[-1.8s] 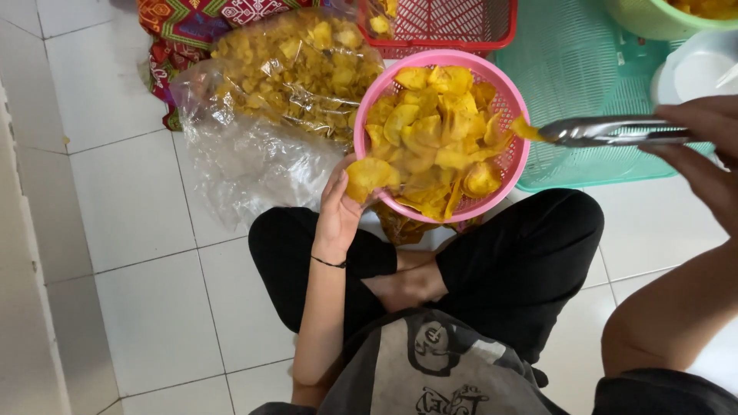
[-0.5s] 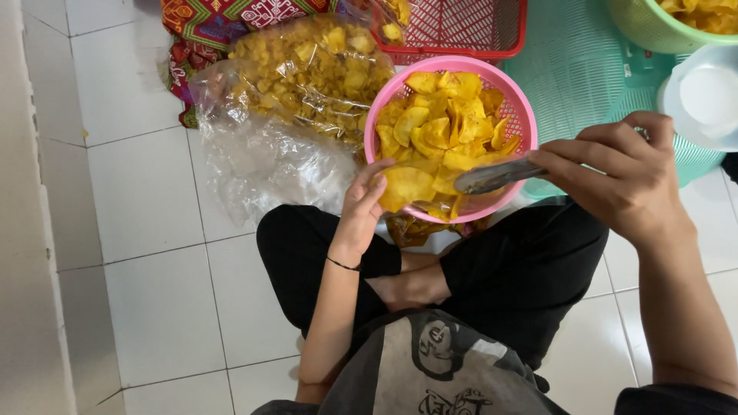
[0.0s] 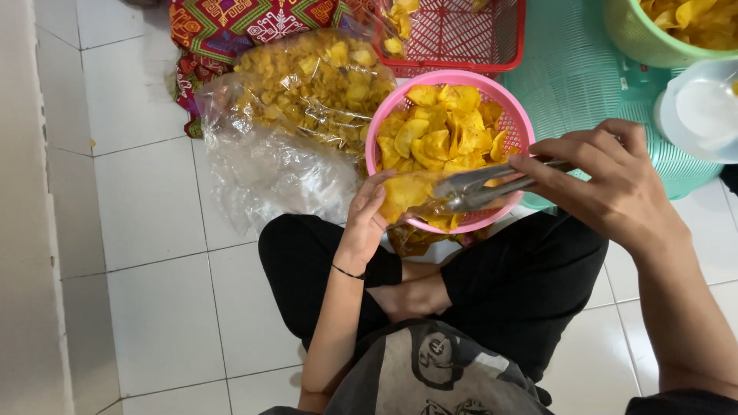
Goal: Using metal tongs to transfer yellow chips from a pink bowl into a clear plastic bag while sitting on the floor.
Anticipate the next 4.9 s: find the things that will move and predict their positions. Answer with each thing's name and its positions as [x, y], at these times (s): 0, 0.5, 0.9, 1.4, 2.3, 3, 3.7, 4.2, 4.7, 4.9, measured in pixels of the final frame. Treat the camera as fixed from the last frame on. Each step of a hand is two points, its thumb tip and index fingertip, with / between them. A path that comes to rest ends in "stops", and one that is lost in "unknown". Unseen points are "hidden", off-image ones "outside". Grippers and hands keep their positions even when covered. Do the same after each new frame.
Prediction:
metal tongs: [502, 182] [530, 176] [526, 162] [505, 164] [526, 91] [529, 86] [550, 122] [551, 115] [600, 122] [589, 139]
small clear plastic bag: [436, 194] [437, 189] [434, 189] [425, 186] [368, 181] [370, 183] [375, 183] [385, 183] [409, 183] [414, 187]
yellow chip: hidden hidden hidden hidden hidden hidden hidden hidden [512, 115] [499, 141]
left hand: [384, 191]/[393, 173] [382, 189]/[391, 168] [387, 192]/[394, 170] [387, 187]/[396, 165] [323, 211]/[331, 191] [321, 214]/[330, 192] [324, 213]/[333, 191] [335, 210]/[343, 190] [350, 205]/[360, 186] [356, 208]/[365, 189]
right hand: [531, 182]/[519, 156] [560, 178]/[546, 152] [546, 161]/[540, 144] [527, 154]/[522, 144] [539, 95]/[540, 70] [537, 80]/[537, 63] [564, 125]/[570, 109] [570, 113]/[568, 99] [596, 142]/[632, 112] [586, 147]/[623, 130]

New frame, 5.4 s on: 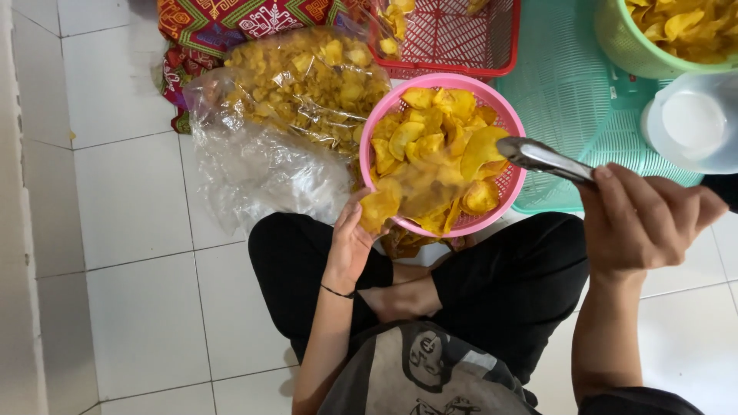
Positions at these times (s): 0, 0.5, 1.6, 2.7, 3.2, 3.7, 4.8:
metal tongs: [563, 167] [540, 173] [512, 185] [569, 172] [556, 158] [555, 143] [562, 148]
small clear plastic bag: [417, 189] [424, 188] [434, 187] [416, 166] [413, 167] [413, 167] [404, 166]
yellow chip: [482, 151] [461, 168] [429, 183] [397, 172] [397, 169] [395, 170] [390, 174]
left hand: [359, 207]/[371, 190] [371, 205]/[380, 186] [380, 197]/[386, 177] [349, 188]/[358, 170] [343, 188]/[355, 171] [342, 191]/[352, 172] [339, 197]/[349, 178]
right hand: [583, 161]/[597, 170] [555, 175]/[574, 169] [526, 186]/[538, 172] [573, 189]/[580, 155] [562, 167]/[566, 144] [562, 157]/[571, 128] [575, 157]/[581, 137]

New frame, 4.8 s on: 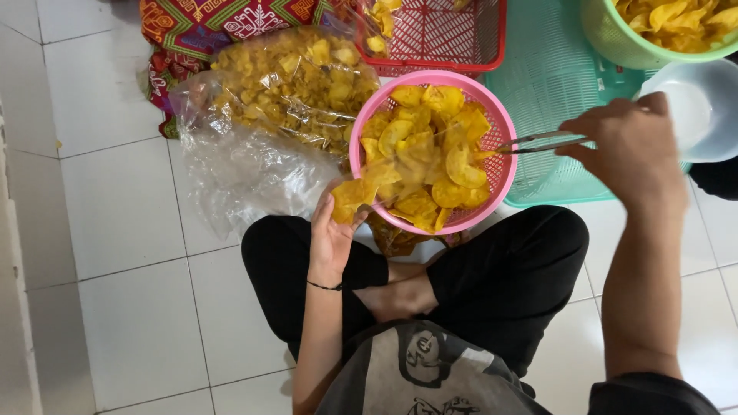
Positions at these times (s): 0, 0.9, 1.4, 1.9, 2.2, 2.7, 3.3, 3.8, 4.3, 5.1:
metal tongs: [553, 141] [517, 170] [534, 169] [510, 184] [502, 189] [510, 188] [581, 176] [538, 185] [526, 179] [505, 194]
small clear plastic bag: [395, 165] [386, 164] [388, 163] [391, 168] [391, 165] [392, 166] [402, 183] [407, 193] [412, 192] [423, 197]
yellow chip: [382, 173] [375, 171] [377, 170] [379, 173] [381, 170] [379, 170] [382, 184] [393, 188] [397, 184] hidden
yellow chip: hidden hidden hidden hidden [440, 187] [453, 190] [484, 161] [449, 193] [443, 187] [420, 202]
left hand: [330, 198]/[341, 179] [324, 200]/[334, 180] [325, 199]/[334, 180] [327, 199]/[333, 181] [330, 198]/[336, 179] [328, 198]/[334, 179] [327, 201]/[335, 181] [336, 195]/[347, 177] [344, 195]/[356, 178] [361, 199]/[368, 178]
right hand: [567, 149]/[571, 129] [516, 183]/[524, 156] [547, 193]/[559, 151] [514, 200]/[523, 166] [511, 200]/[520, 178] [532, 196]/[536, 178] [610, 192]/[624, 172] [571, 184]/[573, 170] [555, 173]/[561, 163] [535, 191]/[533, 178]

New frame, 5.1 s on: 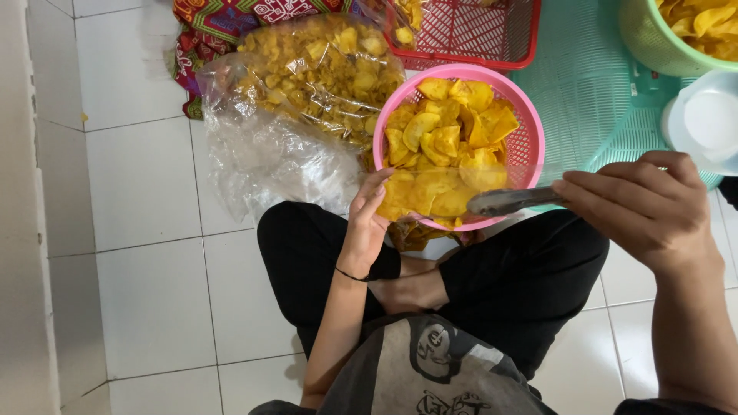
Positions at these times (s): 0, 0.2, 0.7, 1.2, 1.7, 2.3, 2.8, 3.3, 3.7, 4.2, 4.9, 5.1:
metal tongs: [536, 197] [538, 196] [537, 208] [645, 185] [510, 190] [520, 168] [458, 197] [536, 182] [541, 170] [538, 184] [524, 170] [527, 168]
small clear plastic bag: [447, 194] [449, 194] [460, 200] [431, 131] [372, 136] [369, 144] [368, 144] [374, 145] [387, 151] stops
left hand: [384, 191]/[392, 170] [384, 191]/[393, 171] [396, 195]/[406, 175] [382, 195]/[394, 168] [335, 190]/[351, 175] [326, 189]/[342, 178] [328, 189]/[343, 179] [335, 196]/[348, 173] [344, 195]/[359, 175] [345, 195]/[360, 175] [342, 189]/[358, 181] [341, 190]/[357, 182]
right hand: [570, 196]/[569, 182] [575, 204]/[571, 177] [580, 216]/[568, 190] [619, 221]/[681, 164] [524, 196]/[528, 175] [516, 181]/[536, 158] [462, 211]/[470, 195] [541, 195]/[551, 174] [556, 187]/[559, 176] [537, 193]/[562, 175] [513, 184]/[547, 164] [514, 183]/[552, 166]

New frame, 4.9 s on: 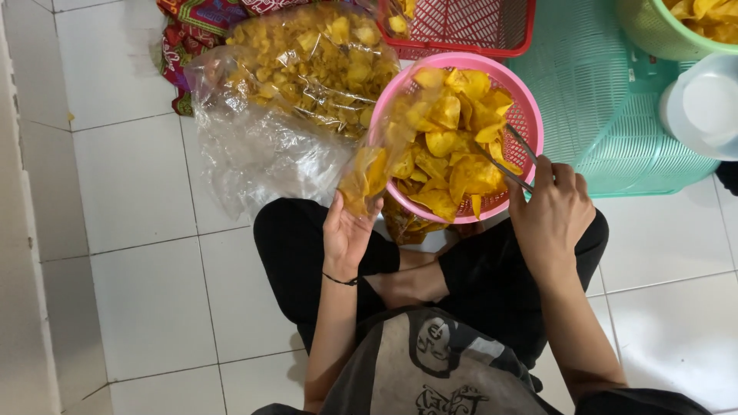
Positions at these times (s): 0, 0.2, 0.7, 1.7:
right hand: [507, 178]/[542, 157] [509, 177]/[546, 159] [513, 174]/[545, 154] [519, 188]/[550, 159]

